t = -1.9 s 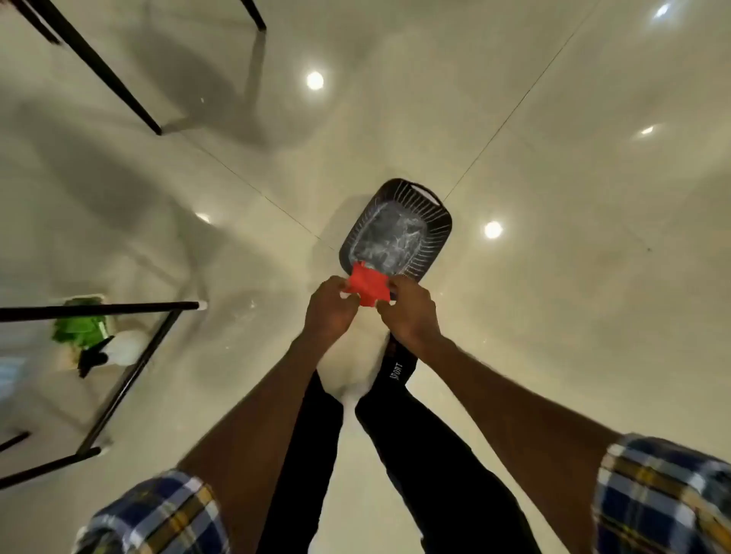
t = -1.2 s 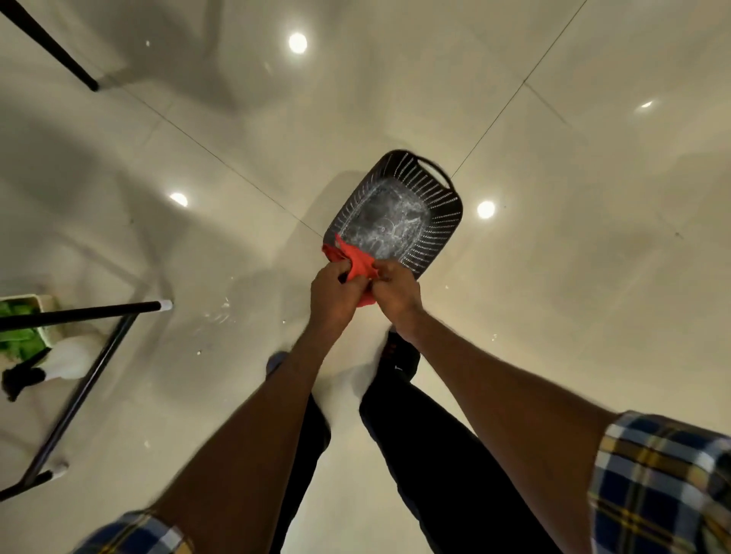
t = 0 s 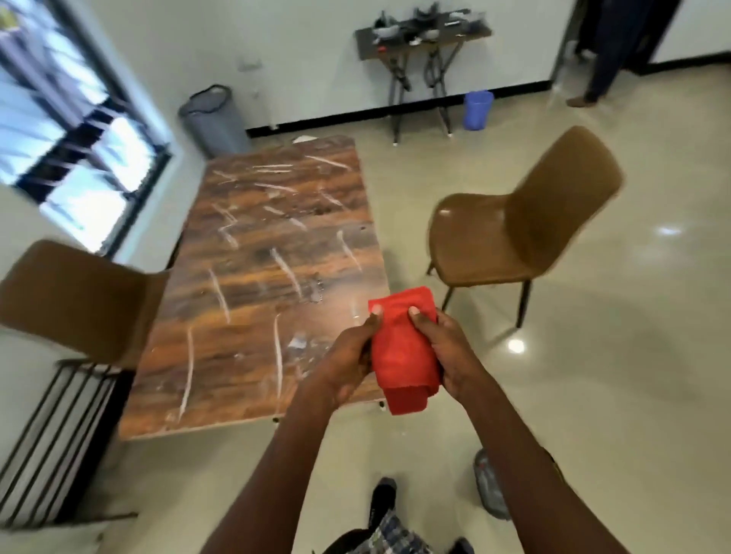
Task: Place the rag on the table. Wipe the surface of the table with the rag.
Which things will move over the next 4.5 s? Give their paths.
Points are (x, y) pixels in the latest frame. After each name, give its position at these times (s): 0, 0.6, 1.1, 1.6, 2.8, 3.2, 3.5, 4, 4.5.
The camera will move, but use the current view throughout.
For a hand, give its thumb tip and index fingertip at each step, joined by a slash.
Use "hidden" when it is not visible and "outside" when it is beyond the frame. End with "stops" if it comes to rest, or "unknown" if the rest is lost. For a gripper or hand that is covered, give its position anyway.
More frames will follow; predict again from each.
red rag: (404, 348) (220, 388) (176, 372) (156, 362) (194, 389) (148, 402) (196, 399) (155, 386) (165, 335)
left hand: (380, 313)/(397, 326) (201, 364)/(210, 357) (158, 364)/(155, 355) (134, 358)/(136, 351) (111, 377)/(130, 373) (110, 374)/(133, 376) (110, 373)/(133, 376) (113, 358)/(132, 350) (129, 312)/(142, 303)
right hand: (409, 311)/(402, 309) (233, 374)/(235, 364) (186, 362)/(190, 346) (166, 370)/(164, 347) (179, 397)/(200, 374) (133, 417)/(149, 390) (179, 407)/(203, 386) (133, 396)/(155, 370) (143, 340)/(155, 316)

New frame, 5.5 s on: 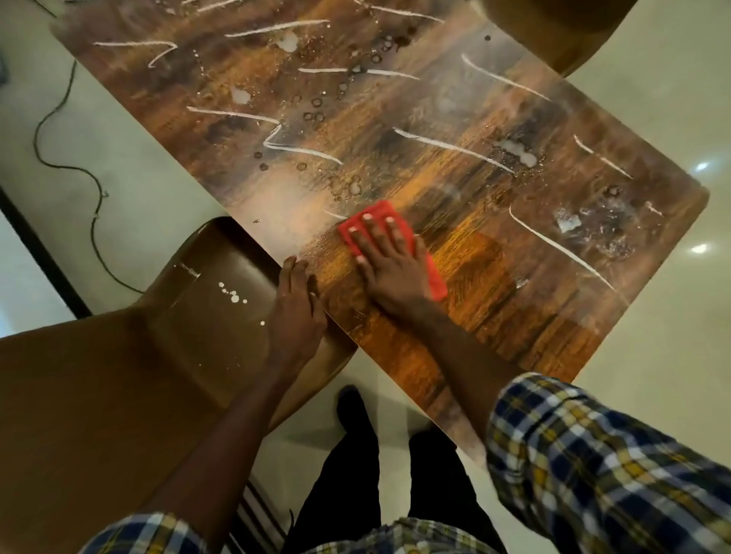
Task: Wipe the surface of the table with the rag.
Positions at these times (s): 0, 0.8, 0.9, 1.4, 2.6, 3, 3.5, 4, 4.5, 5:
red rag: (391, 249) (425, 222) (478, 231) (409, 230) (504, 305) (617, 259) (645, 240) (633, 240) (707, 178) (645, 143)
left hand: (315, 291)/(304, 261) (333, 272)/(320, 249) (364, 284)/(340, 251) (366, 290)/(339, 252) (433, 273)/(413, 257) (439, 277)/(413, 264) (493, 265)/(461, 257) (548, 234)/(519, 226) (551, 232)/(525, 224) (551, 230)/(527, 216)
right hand: (362, 255)/(363, 221) (399, 223)/(402, 190) (451, 221)/(459, 190) (385, 245)/(374, 213) (481, 333)/(462, 302) (581, 259)/(587, 225) (621, 249)/(613, 217) (621, 266)/(599, 242) (690, 190)/(663, 163) (623, 146)/(615, 119)

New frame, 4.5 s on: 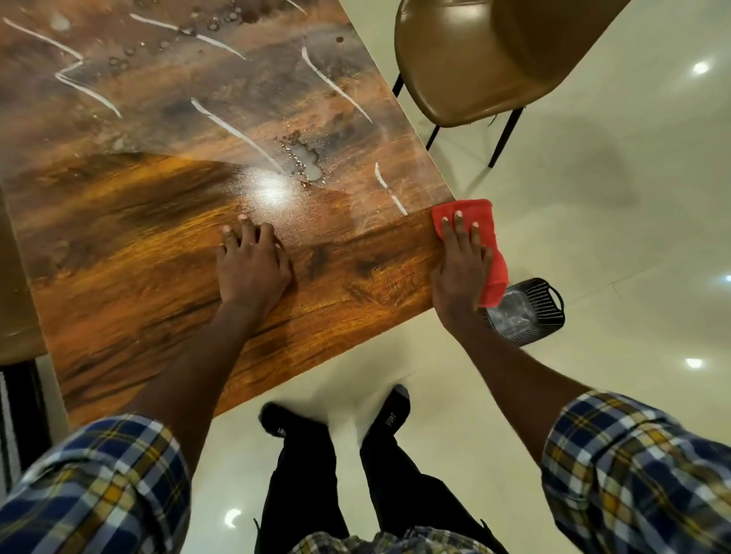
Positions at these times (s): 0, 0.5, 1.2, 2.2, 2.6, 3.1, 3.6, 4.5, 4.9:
red rag: (472, 249) (431, 192) (387, 161) (334, 150) (361, 95) (265, 110) (284, 105) (211, 133) (180, 145)
left hand: (278, 251)/(262, 234) (266, 246)/(256, 225) (200, 199)/(184, 185) (201, 197)/(189, 198) (203, 199)/(191, 196) (192, 191)/(191, 191) (65, 192)/(59, 182) (50, 207)/(59, 187) (41, 205)/(58, 188)
right hand: (442, 256)/(444, 220) (401, 187)/(411, 157) (354, 157)/(366, 127) (303, 153)/(307, 124) (337, 96)/(336, 69) (234, 111)/(243, 83) (255, 104)/(265, 75) (176, 131)/(197, 104) (157, 158)/(162, 128)

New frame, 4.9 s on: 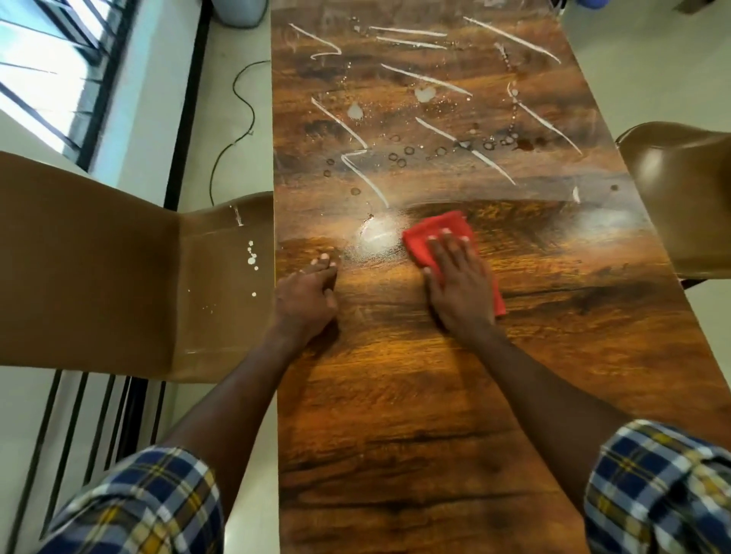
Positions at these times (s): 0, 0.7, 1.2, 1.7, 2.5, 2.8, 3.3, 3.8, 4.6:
red rag: (451, 260) (291, 237) (301, 212) (380, 202) (330, 182) (432, 175) (390, 178) (403, 186) (552, 170)
left hand: (329, 293)/(334, 271) (245, 208)/(256, 184) (247, 182)/(262, 173) (250, 176)/(269, 171) (286, 163)/(285, 180) (284, 181)/(284, 177) (289, 198)/(282, 186) (378, 190)/(381, 173) (444, 177)/(448, 165)
right hand: (428, 267)/(436, 237) (263, 250)/(268, 222) (277, 214)/(296, 190) (357, 187)/(385, 172) (302, 190)/(313, 166) (411, 169)/(429, 150) (370, 184)/(380, 159) (376, 200)/(383, 177) (530, 167)/(546, 148)

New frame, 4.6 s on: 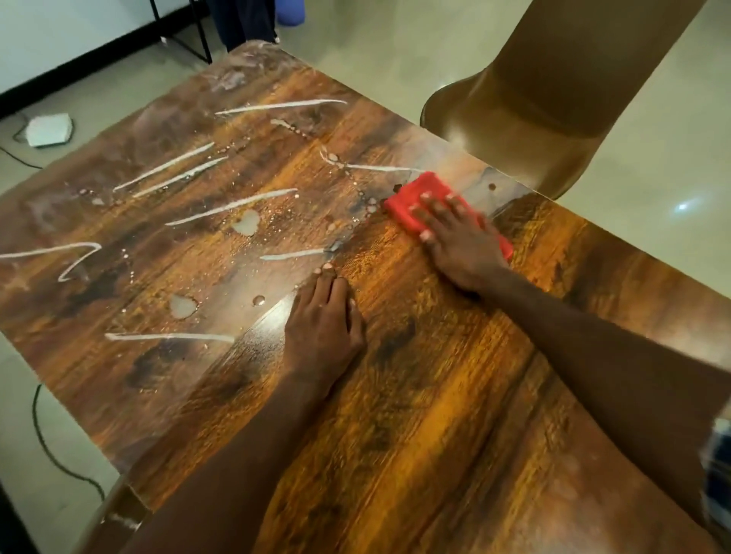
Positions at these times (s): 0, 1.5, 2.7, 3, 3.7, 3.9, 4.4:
red rag: (443, 218) (468, 172) (358, 177) (411, 145) (351, 190) (304, 238) (300, 239)
left hand: (353, 306)/(342, 285) (360, 301)/(347, 267) (355, 301)/(339, 271) (342, 297)/(324, 277) (338, 301)/(326, 278) (317, 306)/(317, 298) (179, 386)/(166, 369)
right hand: (423, 231)/(417, 199) (441, 170)/(452, 145) (336, 193)/(334, 161) (390, 147)/(396, 122) (326, 205)/(326, 174) (308, 267)/(289, 239) (274, 257)/(273, 222)

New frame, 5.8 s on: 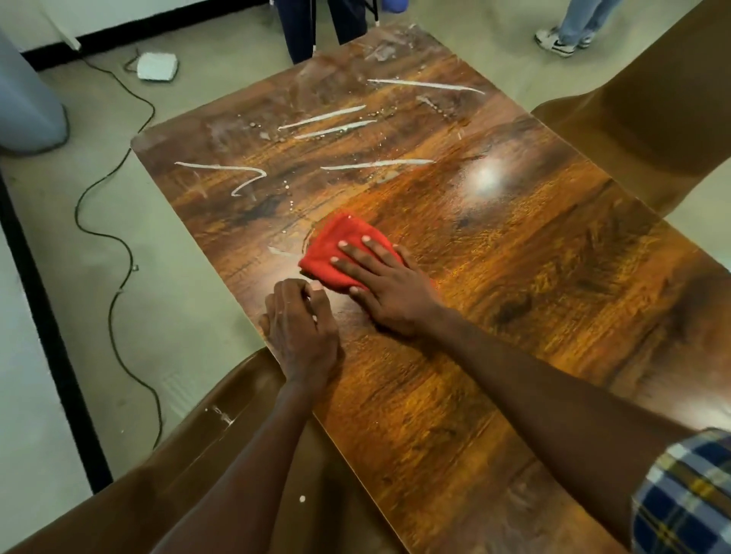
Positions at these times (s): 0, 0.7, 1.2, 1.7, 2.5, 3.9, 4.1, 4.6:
red rag: (356, 256) (334, 274) (275, 336) (280, 268) (216, 223) (323, 161) (339, 166) (399, 139)
left hand: (312, 287)/(313, 297) (230, 317)/(230, 288) (194, 295)/(196, 282) (190, 296)/(189, 278) (226, 313)/(222, 268) (245, 291)/(233, 282) (247, 289)/(235, 280) (333, 184)/(324, 172)
right hand: (352, 286)/(338, 253) (329, 296)/(324, 260) (258, 372)/(249, 331) (266, 289)/(265, 254) (205, 243)/(186, 221) (311, 172)/(305, 150) (311, 172)/(317, 148) (382, 143)/(384, 121)

